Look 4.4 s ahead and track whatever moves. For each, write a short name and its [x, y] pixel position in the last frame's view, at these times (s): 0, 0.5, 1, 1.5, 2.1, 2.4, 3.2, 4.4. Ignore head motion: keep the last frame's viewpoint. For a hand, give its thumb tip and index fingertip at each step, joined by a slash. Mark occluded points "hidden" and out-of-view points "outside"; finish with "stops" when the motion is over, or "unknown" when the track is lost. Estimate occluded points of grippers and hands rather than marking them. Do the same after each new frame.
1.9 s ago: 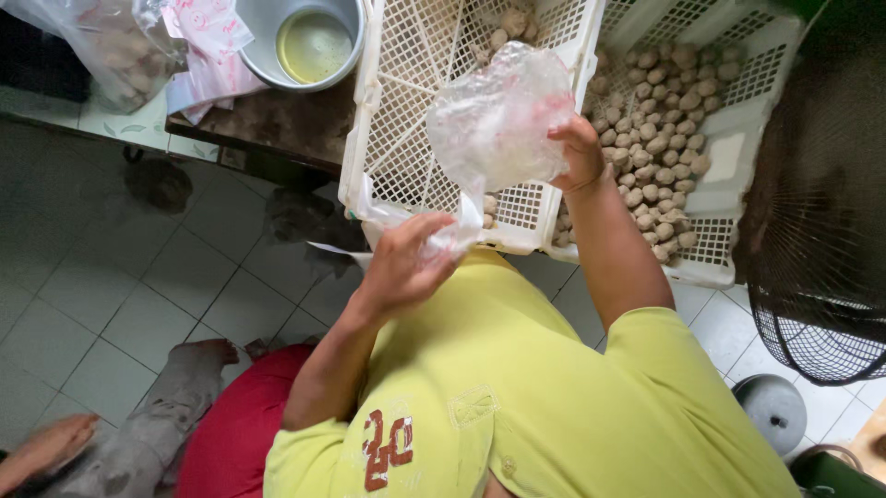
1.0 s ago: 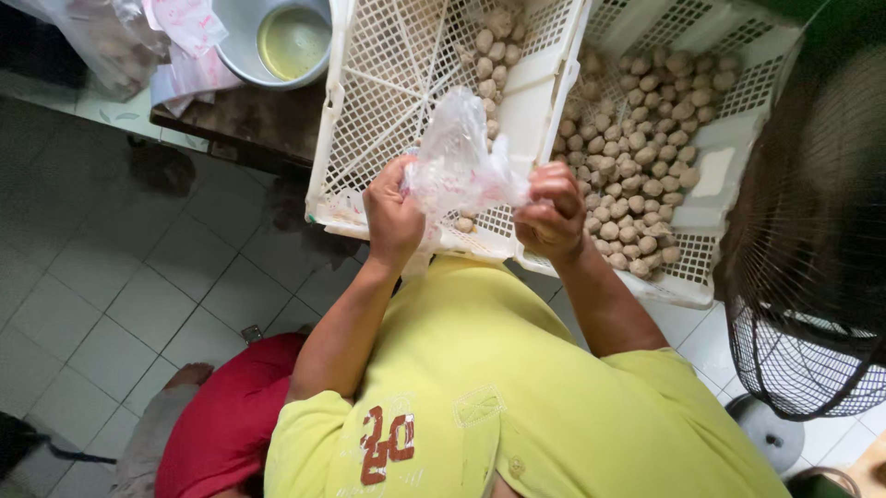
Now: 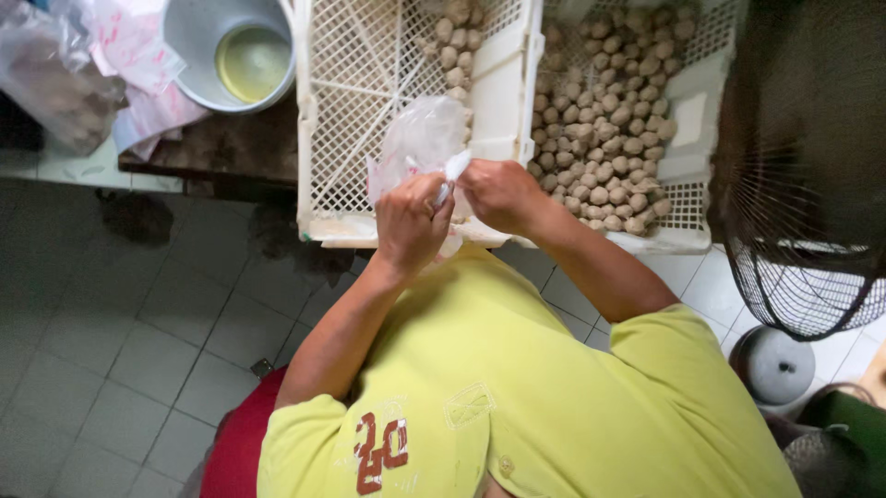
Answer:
crumpled clear plastic bag with pink print: [422, 145] [411, 106] [424, 90] [429, 109] [479, 83] [456, 125] [450, 114] [430, 115]
left hand: [450, 191]/[443, 186] [442, 193]/[439, 178] [432, 183]/[413, 150] [428, 177]/[402, 138] [415, 172]/[410, 158] [423, 169]/[397, 124] [420, 181]/[420, 173] [447, 212]/[455, 182]
right hand: [459, 184]/[452, 179] [444, 147]/[430, 128] [447, 131]/[418, 114] [449, 138]/[426, 144] [503, 118]/[486, 121] [479, 146]/[426, 152] [492, 150]/[448, 144] [431, 85]/[415, 45]

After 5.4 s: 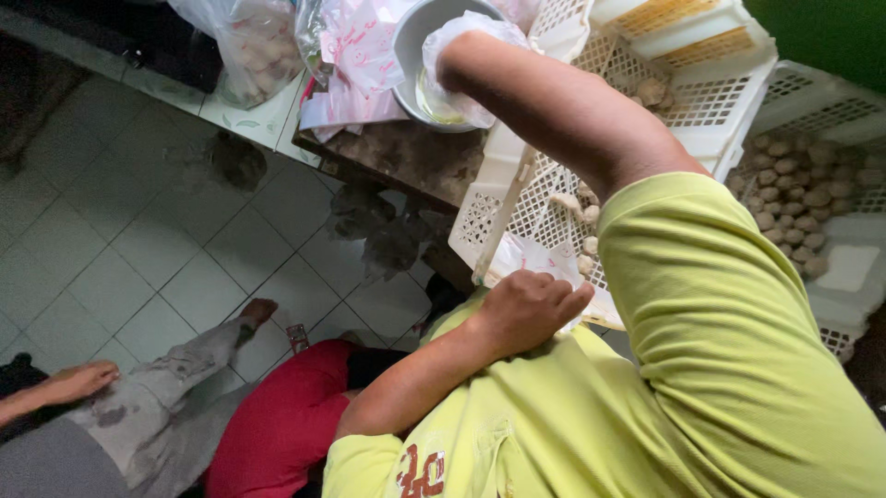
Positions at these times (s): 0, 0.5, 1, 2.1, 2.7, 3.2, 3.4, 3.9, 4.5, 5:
crumpled clear plastic bag with pink print: [454, 66] [615, 162] [761, 249] [719, 256] [759, 188] [682, 289] [687, 261] [733, 329] [757, 250] [471, 69]
left hand: [567, 307]/[584, 287] [545, 288]/[556, 268] [535, 268]/[544, 257] [539, 268]/[548, 260] [544, 268]/[555, 260] [541, 268]/[554, 259] [541, 267]/[553, 257] [545, 269]/[555, 258] [558, 282]/[566, 268] [574, 289]/[582, 274]

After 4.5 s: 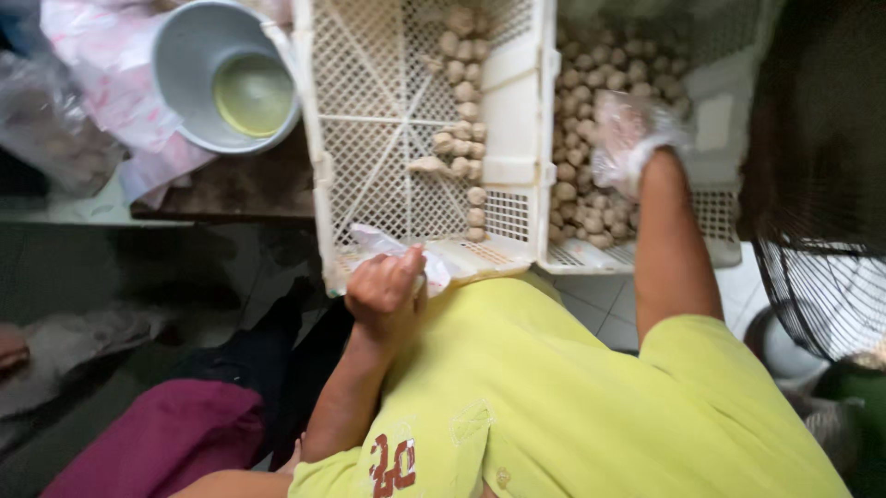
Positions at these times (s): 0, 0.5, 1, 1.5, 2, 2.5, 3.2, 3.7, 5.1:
crumpled clear plastic bag with pink print: [633, 136] [249, 80] [270, 85] [461, 34] [578, 199] [604, 122] [649, 202] [572, 136] [652, 113]
left hand: [419, 261]/[419, 246] [437, 262]/[438, 244] [435, 253]/[428, 237] [424, 260]/[420, 247] [403, 252]/[404, 240] [396, 248]/[395, 239] stops
right hand: [594, 145]/[609, 137] [244, 115]/[251, 95] [273, 130]/[283, 111] [393, 34]/[387, 27] [544, 209]/[551, 188] [571, 108]/[589, 86] [632, 204]/[647, 198] [531, 141]/[546, 112] [610, 144]/[622, 113]

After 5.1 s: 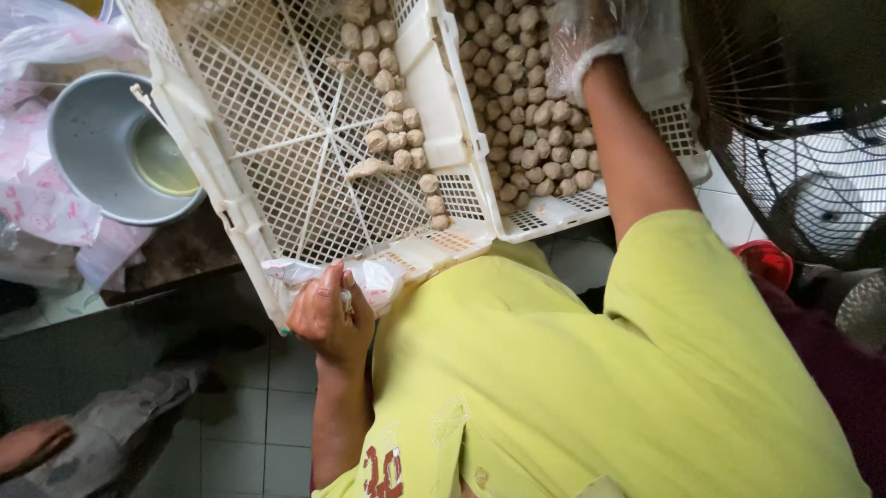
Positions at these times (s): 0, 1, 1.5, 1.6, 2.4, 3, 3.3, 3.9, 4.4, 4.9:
crumpled clear plastic bag with pink print: [587, 41] [565, 137] [556, 157] [558, 139] [577, 109] [437, 149] [418, 168] [445, 228] [472, 205] [407, 202]
translucent plastic bag with pink print: [349, 278] [349, 278] [349, 278] [349, 278] [349, 278] [349, 278] [349, 278] [349, 278] [349, 278] [422, 266]
left hand: [344, 270]/[338, 259] [347, 269]/[343, 260] [343, 267]/[339, 257] [344, 266]/[339, 256] [341, 263]/[335, 255] [475, 203]/[446, 185] [420, 195]/[416, 202] [429, 221]/[424, 225] [445, 215]/[438, 215] [392, 191]/[390, 196]
right hand: [553, 88]/[557, 51] [539, 152]/[541, 130] [528, 171]/[526, 153] [531, 146]/[532, 128] [546, 136]/[551, 120] [413, 109]/[400, 94] [397, 128]/[389, 115] [434, 201]/[430, 183] [477, 210]/[473, 209] [448, 268]/[426, 200]

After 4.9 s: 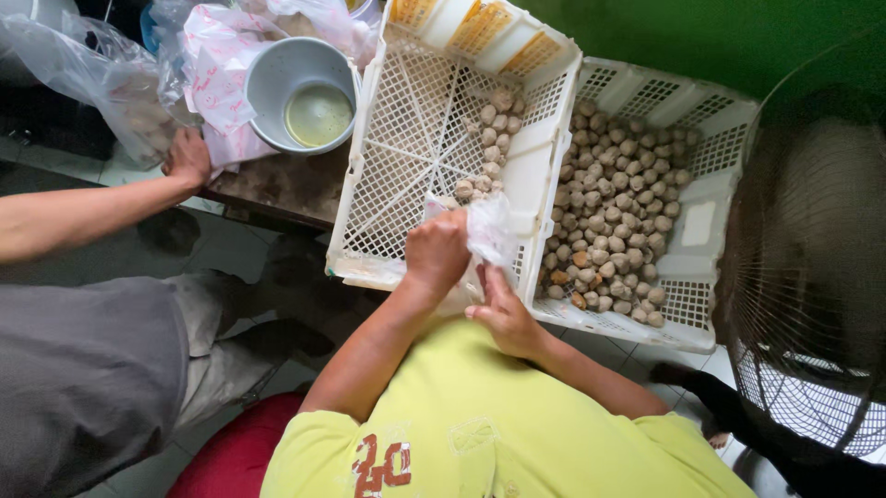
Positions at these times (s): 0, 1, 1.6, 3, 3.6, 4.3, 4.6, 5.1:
crumpled clear plastic bag with pink print: [485, 228] [473, 117] [473, 117] [473, 117] [473, 117] [473, 117] [465, 83] [476, 119]
translucent plastic bag with pink print: [461, 288] [477, 243] [478, 262] [418, 314] [408, 363] [396, 327] [408, 330] [423, 334]
left hand: [462, 225]/[457, 228] [448, 247]/[429, 195] [447, 303]/[459, 298] [413, 355]/[408, 364] [406, 375]/[400, 327] [360, 349]/[360, 330] [374, 360]/[374, 331] [403, 340]/[401, 320]
right hand: [470, 309]/[482, 247] [505, 244]/[510, 232] [526, 250]/[537, 234] [455, 298]/[446, 303] [412, 331]/[415, 326] [454, 188]/[445, 177] [478, 95]/[471, 80] [616, 231]/[618, 231]

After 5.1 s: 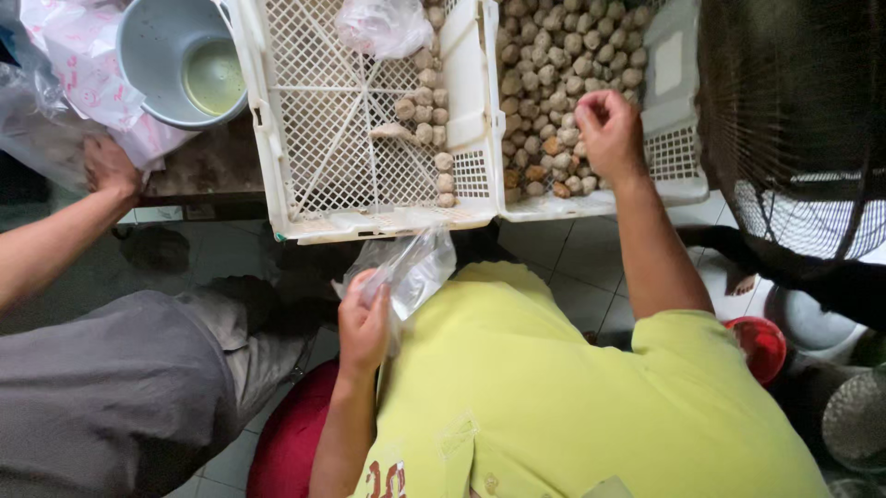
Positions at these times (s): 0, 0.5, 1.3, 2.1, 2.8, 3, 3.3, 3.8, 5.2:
translucent plastic bag with pink print: [403, 273] [493, 93] [403, 159] [413, 145] [408, 141] [406, 144] [408, 143] [406, 156] [405, 146]
handful of meatballs: hidden hidden hidden [530, 98] [537, 110] [570, 115] [526, 146] [426, 170] [426, 170]
left hand: [389, 284]/[383, 266] [424, 141]/[435, 113] [387, 174]/[363, 115] [363, 158]/[357, 140] [376, 165]/[357, 138] [375, 167]/[367, 154] [391, 167]/[385, 161] [374, 191]/[346, 146] [388, 190]/[377, 153]
right hand: [577, 101]/[580, 100] [440, 162]/[462, 77] [450, 209]/[408, 176] [499, 127]/[504, 80] [527, 98]/[518, 90] [592, 88]/[557, 73] [538, 119]/[508, 118] [457, 140]/[447, 141] [596, 48]/[567, 39]

